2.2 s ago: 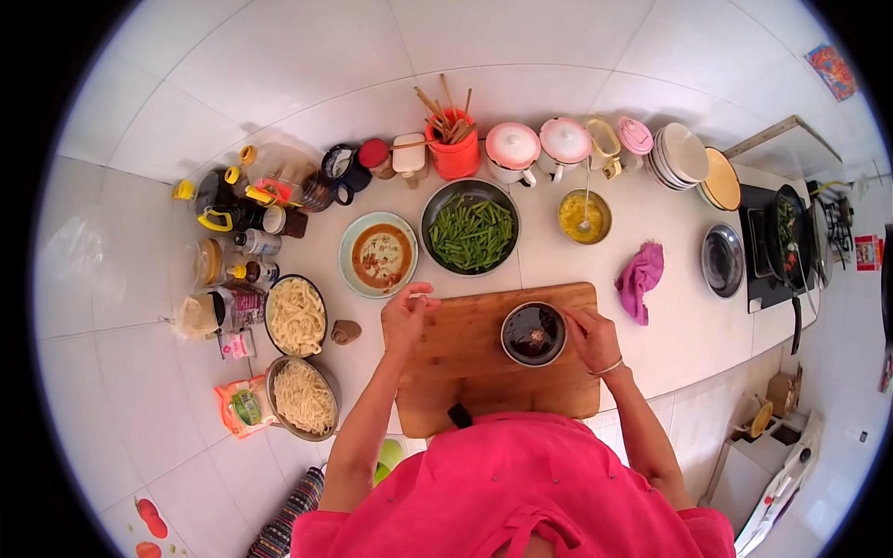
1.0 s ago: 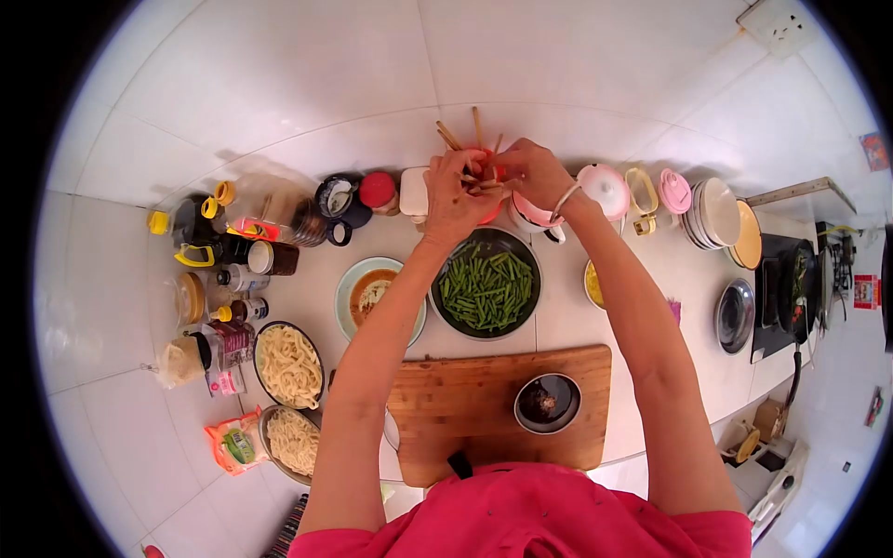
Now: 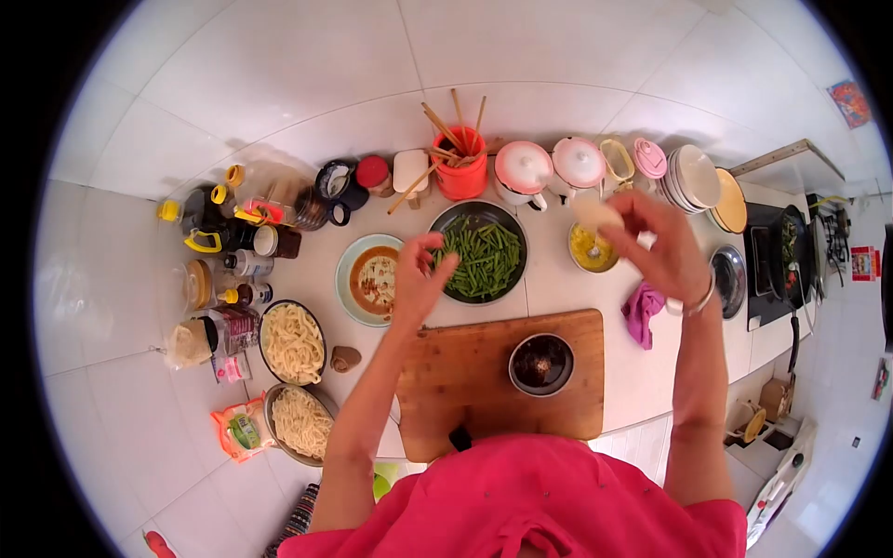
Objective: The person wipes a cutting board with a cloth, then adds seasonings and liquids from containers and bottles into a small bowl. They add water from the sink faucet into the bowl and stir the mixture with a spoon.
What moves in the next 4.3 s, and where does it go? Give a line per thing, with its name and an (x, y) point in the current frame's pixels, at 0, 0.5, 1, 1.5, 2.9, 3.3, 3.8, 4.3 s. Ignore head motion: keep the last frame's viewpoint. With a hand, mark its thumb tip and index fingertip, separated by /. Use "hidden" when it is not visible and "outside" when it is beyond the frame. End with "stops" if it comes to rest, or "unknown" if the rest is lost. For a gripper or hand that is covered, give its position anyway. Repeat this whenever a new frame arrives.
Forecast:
small metal bowl of dark sauce: (540, 364) (540, 364) (540, 364) (540, 364) (540, 364) (545, 363) (589, 388) (672, 496)
white plastic spoon: (597, 216) (532, 393) (535, 412) (582, 381) (637, 359) (658, 372) (673, 470) outside
left hand: (456, 262)/(441, 238) (544, 399)/(542, 389) (529, 416)/(537, 404) (456, 395)/(487, 388) (492, 402)/(497, 382) (527, 387)/(518, 355) (563, 407)/(568, 374) (655, 504)/(669, 485)
right hand: (599, 234)/(605, 222) (584, 401)/(582, 385) (581, 428)/(568, 431) (607, 407)/(600, 405) (655, 383)/(647, 382) (672, 403)/(663, 401) (666, 495)/(659, 489) outside

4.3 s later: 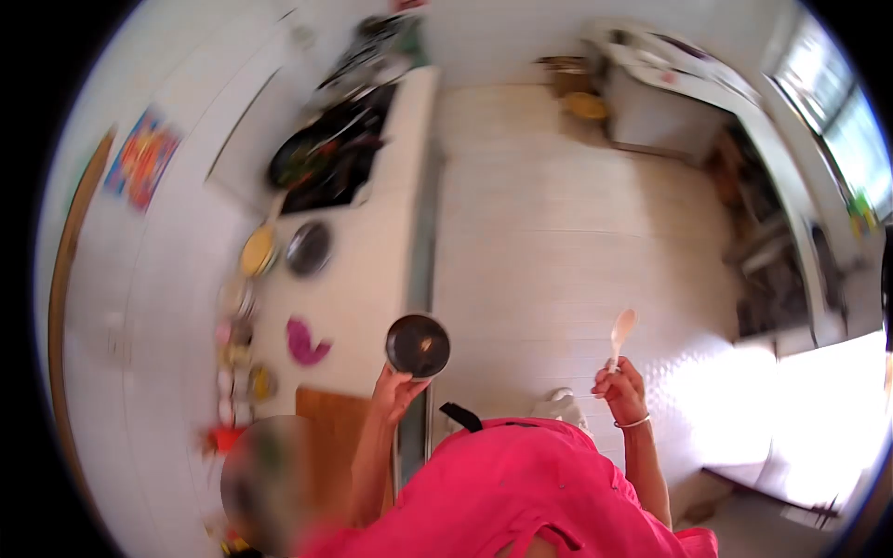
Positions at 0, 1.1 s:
small metal bowl of dark sauce: (417, 346) (786, 205)
white plastic spoon: (618, 340) (840, 304)
left hand: (410, 375)/(406, 350) (768, 203)/(770, 203)
right hand: (613, 375)/(609, 366) (829, 291)/(826, 287)

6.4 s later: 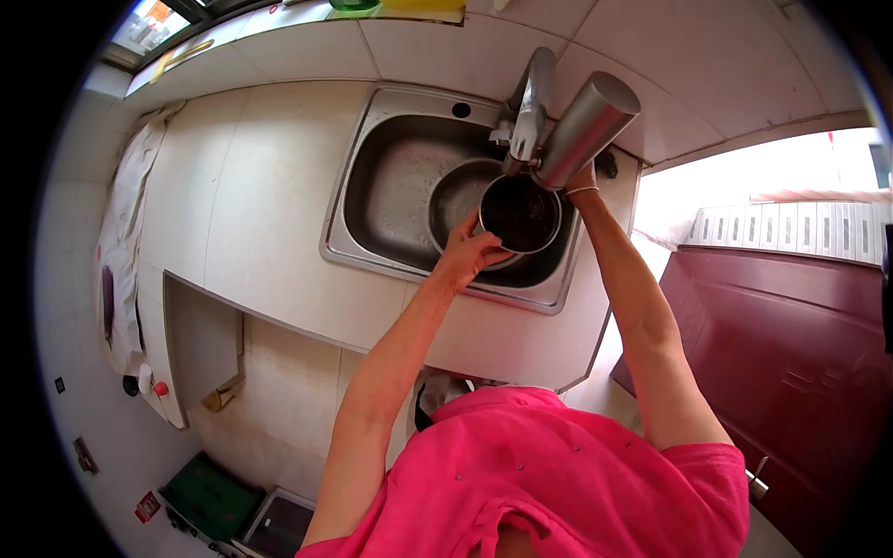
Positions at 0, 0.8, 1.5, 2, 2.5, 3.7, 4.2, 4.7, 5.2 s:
small metal bowl of dark sauce: (520, 213) (451, 275) (311, 523) outside outside outside outside stops
white plastic spoon: hidden (576, 239) (310, 464) (277, 531) outside outside outside outside outside
left hand: (496, 241)/(496, 205) (430, 314)/(418, 267) (325, 539)/(307, 518) outside outside outside outside stops

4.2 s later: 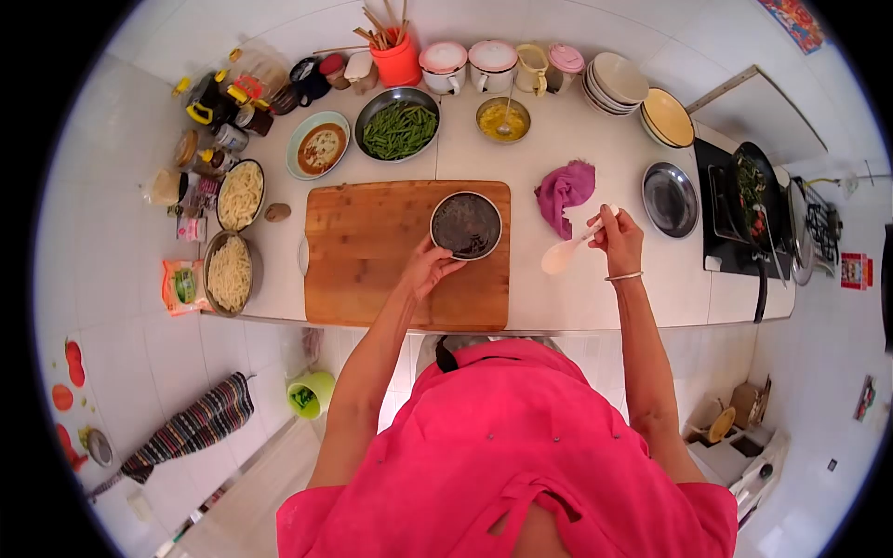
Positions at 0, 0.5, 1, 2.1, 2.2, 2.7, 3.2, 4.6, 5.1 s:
small metal bowl of dark sauce: (466, 226) (467, 214) (474, 206) stops
white plastic spoon: (575, 244) (580, 259) (563, 220) (529, 183) (524, 184) (501, 189) (496, 200) (496, 191) (502, 188)
left hand: (449, 252)/(449, 228) (444, 235)/(449, 212) (454, 228)/(457, 206) (446, 228)/(444, 214) (440, 238)/(436, 222) (435, 256)/(430, 231) stops
right hand: (605, 206)/(597, 219) (582, 211)/(583, 220) (557, 230)/(565, 228) (544, 176)/(537, 180) (534, 178)/(531, 181) (508, 192)/(509, 193) (532, 192)/(525, 196) (534, 185)/(526, 188) (512, 195)/(512, 194)

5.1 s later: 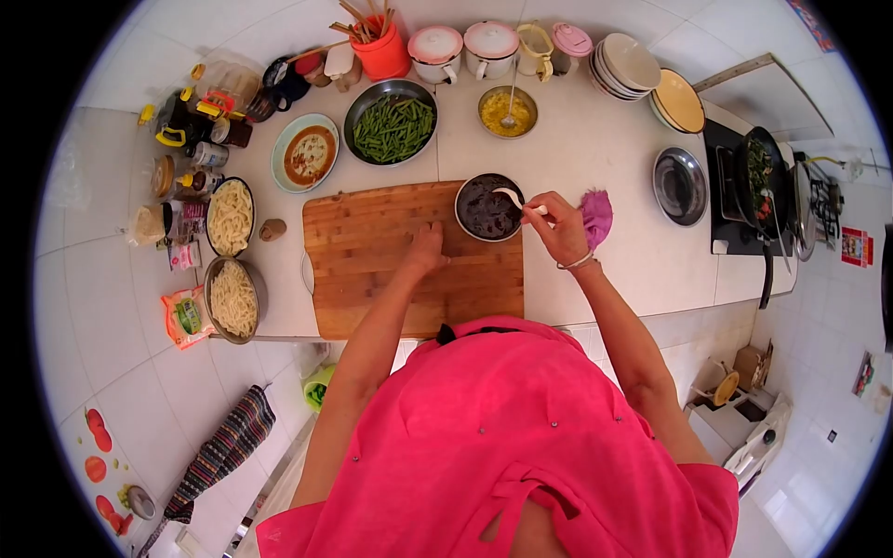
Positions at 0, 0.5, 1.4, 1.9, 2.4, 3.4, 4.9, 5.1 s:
white plastic spoon: (518, 201) (510, 219) (509, 196) (505, 208) (516, 195) (511, 206) (516, 197) (518, 198)
right hand: (530, 209)/(529, 207) (552, 208)/(542, 212) (527, 202)/(524, 200) (549, 198)/(539, 201) (531, 208)/(530, 204) (552, 203)/(543, 205) (536, 206)/(536, 203) (527, 213)/(528, 207)

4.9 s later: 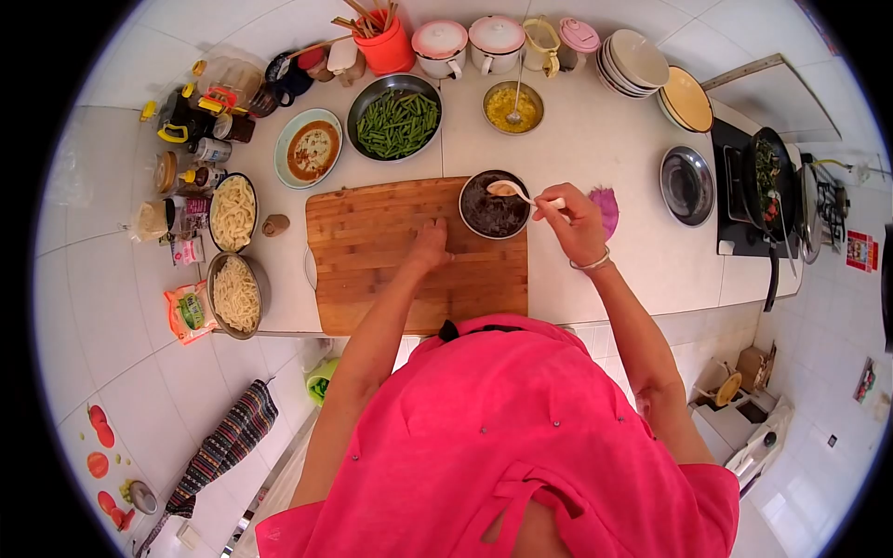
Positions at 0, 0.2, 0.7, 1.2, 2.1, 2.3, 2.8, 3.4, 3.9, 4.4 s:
white plastic spoon: (520, 195) (523, 196) (528, 217) (515, 203) (507, 197) (512, 206) (517, 198) (516, 206) (509, 212) (516, 193)
right hand: (542, 205)/(541, 202) (532, 212)/(533, 206) (550, 212)/(544, 215) (552, 202)/(545, 203) (525, 200)/(521, 199) (537, 199)/(529, 201) (551, 203)/(545, 203) (536, 211)/(532, 210) (553, 205)/(542, 208) (536, 207)/(535, 203)

